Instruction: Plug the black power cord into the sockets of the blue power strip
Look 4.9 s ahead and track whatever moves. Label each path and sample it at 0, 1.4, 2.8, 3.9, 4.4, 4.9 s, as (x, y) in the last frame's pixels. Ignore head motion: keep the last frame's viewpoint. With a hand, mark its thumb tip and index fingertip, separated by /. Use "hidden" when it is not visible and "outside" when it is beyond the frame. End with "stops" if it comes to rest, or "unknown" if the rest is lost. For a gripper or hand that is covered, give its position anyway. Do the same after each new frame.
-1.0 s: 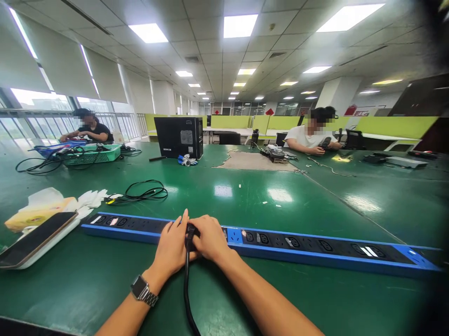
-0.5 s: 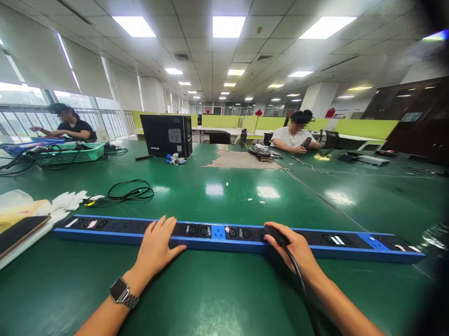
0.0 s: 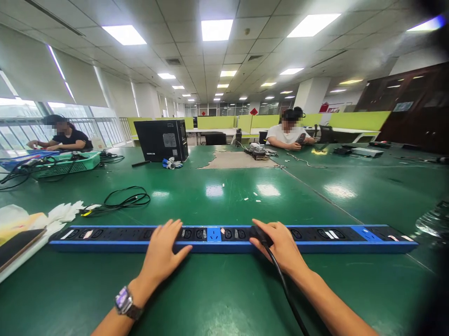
black power cord with plug: (262, 237) (216, 235) (263, 238) (166, 236) (168, 237) (221, 230)
left hand: (189, 245)/(184, 224) (211, 237)/(218, 229) (215, 245)/(213, 227) (175, 235)/(177, 224) (167, 244)/(167, 215) (177, 248)/(168, 216)
right hand: (253, 241)/(255, 222) (252, 249)/(262, 225) (253, 234)/(251, 226) (247, 248)/(256, 226) (169, 240)/(166, 226) (216, 232)/(213, 223)

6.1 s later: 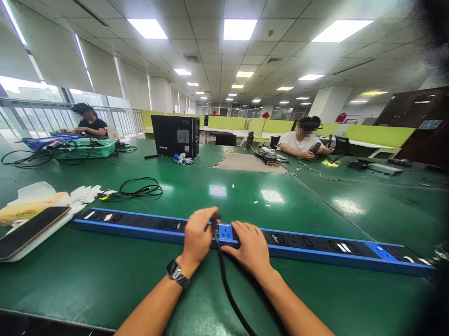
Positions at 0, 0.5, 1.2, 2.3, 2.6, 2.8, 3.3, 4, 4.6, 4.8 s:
black power cord with plug: (215, 224) (185, 227) (193, 219) (272, 240) (271, 239) (276, 242) (222, 231) (253, 223) (275, 235) (266, 238)
left hand: (211, 222)/(218, 210) (186, 226)/(194, 217) (183, 236)/(186, 220) (193, 240)/(190, 216) (259, 251)/(260, 226) (272, 236)/(279, 230) (227, 232)/(230, 222) (220, 244)/(218, 222) (219, 245)/(217, 222) (232, 247)/(231, 223)
right hand: (224, 245)/(231, 224) (223, 245)/(230, 225) (190, 216)/(189, 207) (266, 236)/(263, 229) (265, 250)/(278, 225) (266, 250)/(274, 229) (260, 251)/(275, 228) (247, 222)/(246, 214) (266, 233)/(263, 229) (264, 236)/(261, 227)

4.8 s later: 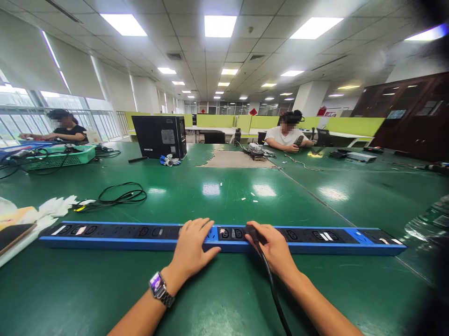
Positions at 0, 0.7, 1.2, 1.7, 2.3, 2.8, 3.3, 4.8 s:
black power cord with plug: (253, 234) (198, 214) (169, 233) (177, 225) (214, 233) (169, 227) (169, 230) (258, 235)
left hand: (217, 248)/(215, 223) (202, 216)/(202, 205) (174, 236)/(176, 218) (168, 241)/(164, 215) (180, 244)/(175, 218) (175, 224)/(175, 213) (172, 229)/(177, 221) (208, 243)/(210, 226)
right hand: (249, 233)/(247, 224) (250, 247)/(259, 224) (248, 247)/(257, 225) (174, 223)/(172, 215) (209, 239)/(210, 222) (214, 245)/(223, 224) (213, 240)/(222, 225) (248, 240)/(257, 219)

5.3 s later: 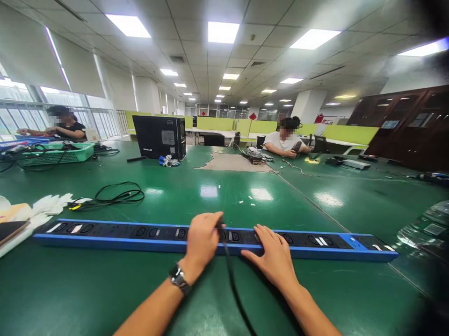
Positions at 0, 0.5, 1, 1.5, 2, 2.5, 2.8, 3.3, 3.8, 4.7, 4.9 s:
black power cord with plug: (221, 229) (209, 237) (259, 231) (259, 237) (255, 243) (205, 233) (209, 236) (256, 227) (255, 241) (164, 233) (165, 235)
left hand: (219, 226)/(224, 215) (206, 247)/(206, 216) (201, 251)/(199, 222) (204, 249)/(201, 220) (252, 235)/(256, 228) (214, 237)/(214, 227) (210, 250)/(207, 216) (202, 251)/(200, 227) (211, 247)/(210, 226) (167, 234)/(173, 227) (167, 239)/(169, 215)
right hand: (246, 248)/(254, 229) (236, 247)/(245, 225) (248, 228)/(247, 221) (248, 234)/(246, 228) (251, 250)/(253, 226) (241, 249)/(250, 228) (235, 250)/(243, 227) (243, 224)/(244, 217) (246, 242)/(247, 227) (243, 249)/(256, 229) (223, 249)/(232, 225)

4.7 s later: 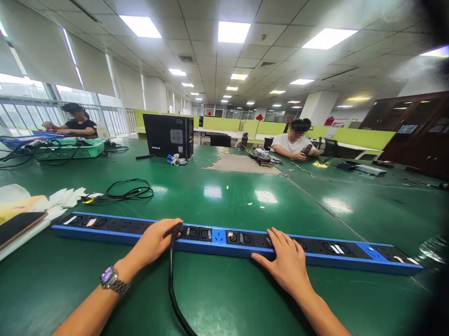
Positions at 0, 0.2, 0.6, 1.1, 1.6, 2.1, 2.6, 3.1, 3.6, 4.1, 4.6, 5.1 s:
black power cord with plug: (175, 231) (176, 233) (183, 225) (335, 248) (323, 245) (291, 226) (265, 240) (265, 241) (327, 233) (327, 249) (323, 237) (222, 232)
left hand: (179, 233)/(184, 225) (178, 238)/(181, 213) (175, 240)/(177, 211) (181, 243)/(177, 210) (275, 254)/(276, 235) (287, 227)/(292, 216) (263, 242)/(270, 234) (264, 247)/(266, 234) (245, 256)/(246, 232) (261, 248)/(257, 230) (314, 236)/(316, 223) (216, 237)/(226, 228)
right hand: (255, 252)/(268, 232) (234, 251)/(244, 227) (180, 223)/(178, 215) (323, 245)/(320, 236) (307, 258)/(322, 239) (308, 257)/(322, 239) (305, 258)/(321, 239) (278, 253)/(284, 229) (313, 228)/(315, 220) (315, 247)/(312, 235) (310, 258)/(321, 238) (305, 258)/(320, 239)

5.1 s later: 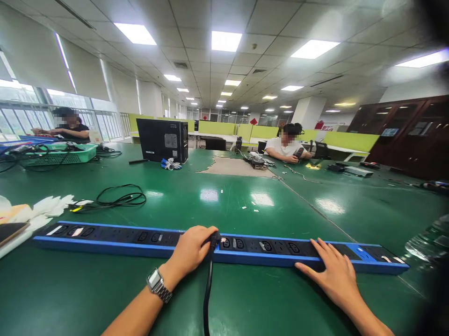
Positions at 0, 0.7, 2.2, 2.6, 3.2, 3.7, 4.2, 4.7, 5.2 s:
black power cord with plug: (214, 239) (234, 231) (164, 242) (167, 240) (219, 240) (215, 247) (170, 233) (165, 241) (181, 229)
left hand: (208, 244)/(218, 235) (206, 255)/(206, 225) (170, 240)/(175, 230) (165, 250)/(165, 219) (170, 252)/(166, 219) (213, 249)/(220, 237) (176, 233)/(179, 222) (171, 241)/(175, 231) (167, 251)/(170, 217)
right hand: (297, 262)/(311, 241) (225, 229)/(226, 220) (249, 256)/(262, 237) (175, 252)/(182, 227) (212, 240)/(213, 232) (214, 259)/(224, 229) (209, 264)/(223, 234) (182, 255)/(195, 228) (177, 230)/(178, 217)

